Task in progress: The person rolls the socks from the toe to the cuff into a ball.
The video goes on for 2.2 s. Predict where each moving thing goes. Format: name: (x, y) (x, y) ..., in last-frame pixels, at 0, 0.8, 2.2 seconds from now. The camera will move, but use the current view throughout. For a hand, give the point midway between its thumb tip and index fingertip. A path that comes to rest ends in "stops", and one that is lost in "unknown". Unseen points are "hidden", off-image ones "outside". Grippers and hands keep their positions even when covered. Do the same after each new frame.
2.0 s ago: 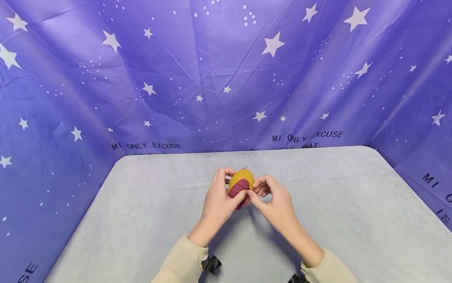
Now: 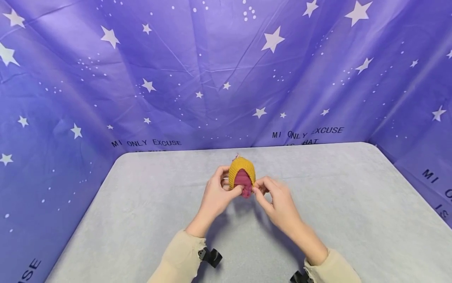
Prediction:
right hand: (257, 190) (259, 185) (258, 175)

